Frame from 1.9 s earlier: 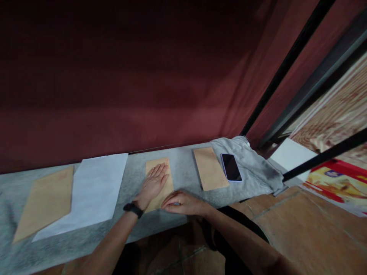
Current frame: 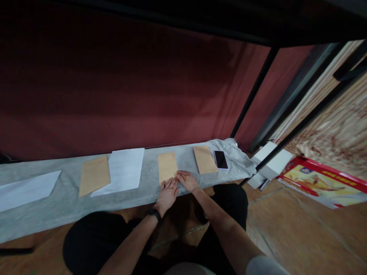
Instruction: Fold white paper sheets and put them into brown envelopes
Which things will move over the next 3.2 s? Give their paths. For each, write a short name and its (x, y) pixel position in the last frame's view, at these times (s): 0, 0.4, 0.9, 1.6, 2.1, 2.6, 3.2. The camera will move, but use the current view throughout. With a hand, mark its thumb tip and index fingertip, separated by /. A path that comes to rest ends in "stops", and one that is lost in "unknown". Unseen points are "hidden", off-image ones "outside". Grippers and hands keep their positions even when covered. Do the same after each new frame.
left hand: (177, 189)/(180, 181) (177, 189)/(180, 181) (175, 186)/(179, 180) (173, 177)/(177, 175) (167, 182)/(164, 183) (171, 179)/(173, 180) (176, 168)/(177, 162)
right hand: (178, 177)/(175, 177) (178, 177)/(175, 176) (182, 178)/(178, 173) (184, 177)/(179, 173) (186, 175)/(183, 170) (175, 190)/(173, 181) (176, 190)/(174, 181)

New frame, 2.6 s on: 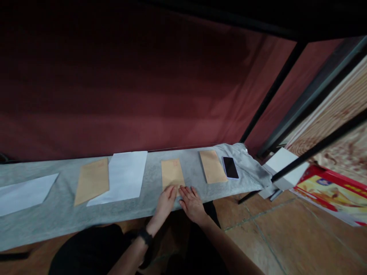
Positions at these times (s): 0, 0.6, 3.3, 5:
brown envelope: (173, 176) (172, 179) (206, 162) (213, 164)
left hand: (176, 189)/(178, 190) (181, 175)/(182, 168) (203, 176)/(198, 166) unknown

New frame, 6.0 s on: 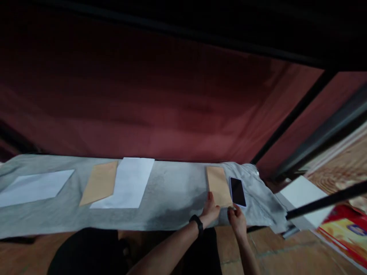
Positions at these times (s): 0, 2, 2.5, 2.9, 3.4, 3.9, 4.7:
left hand: (220, 209)/(215, 191) (174, 217)/(178, 214) (170, 201)/(173, 191) (176, 184)/(179, 177) (168, 176)/(166, 168) (173, 206)/(173, 193) (172, 220)/(174, 206)
right hand: (231, 208)/(230, 205) (187, 202)/(186, 201) (194, 199)/(196, 191) (178, 178)/(178, 173) (184, 172)/(188, 166) (180, 200)/(184, 190) (191, 208)/(196, 197)

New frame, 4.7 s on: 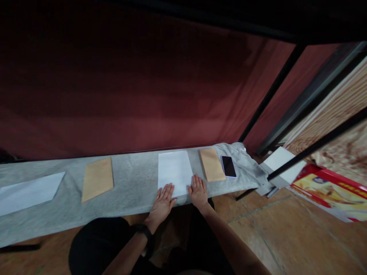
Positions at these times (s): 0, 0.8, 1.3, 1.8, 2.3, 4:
left hand: (175, 199)/(175, 187) (164, 202)/(174, 192) (161, 200)/(169, 191) (159, 194)/(163, 187) (158, 188)/(152, 177) unknown
right hand: (190, 186)/(193, 177) (191, 189)/(194, 180) (198, 190)/(194, 182) (194, 184)/(191, 183) (192, 178)/(190, 174) (182, 179)/(184, 170)

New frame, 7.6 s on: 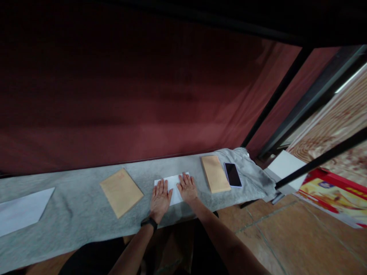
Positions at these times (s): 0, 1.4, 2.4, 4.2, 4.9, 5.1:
left hand: (170, 191)/(166, 182) (172, 196)/(172, 187) (166, 200)/(158, 189) (164, 195)/(162, 196) (169, 198)/(163, 186) unknown
right hand: (178, 185)/(180, 177) (186, 188)/(185, 181) (181, 184)/(185, 175) (179, 206)/(181, 190) (192, 187)/(191, 185) unknown

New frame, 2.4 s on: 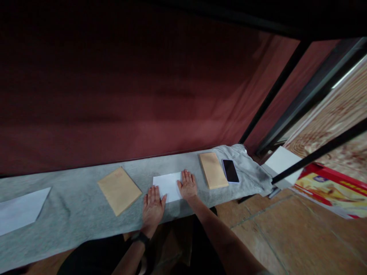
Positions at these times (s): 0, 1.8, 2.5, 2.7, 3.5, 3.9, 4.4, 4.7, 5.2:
left hand: (164, 197)/(156, 187) (162, 192)/(160, 193) (167, 195)/(161, 183) unknown
right hand: (179, 181)/(183, 172) (177, 202)/(179, 187) (190, 184)/(189, 182) unknown

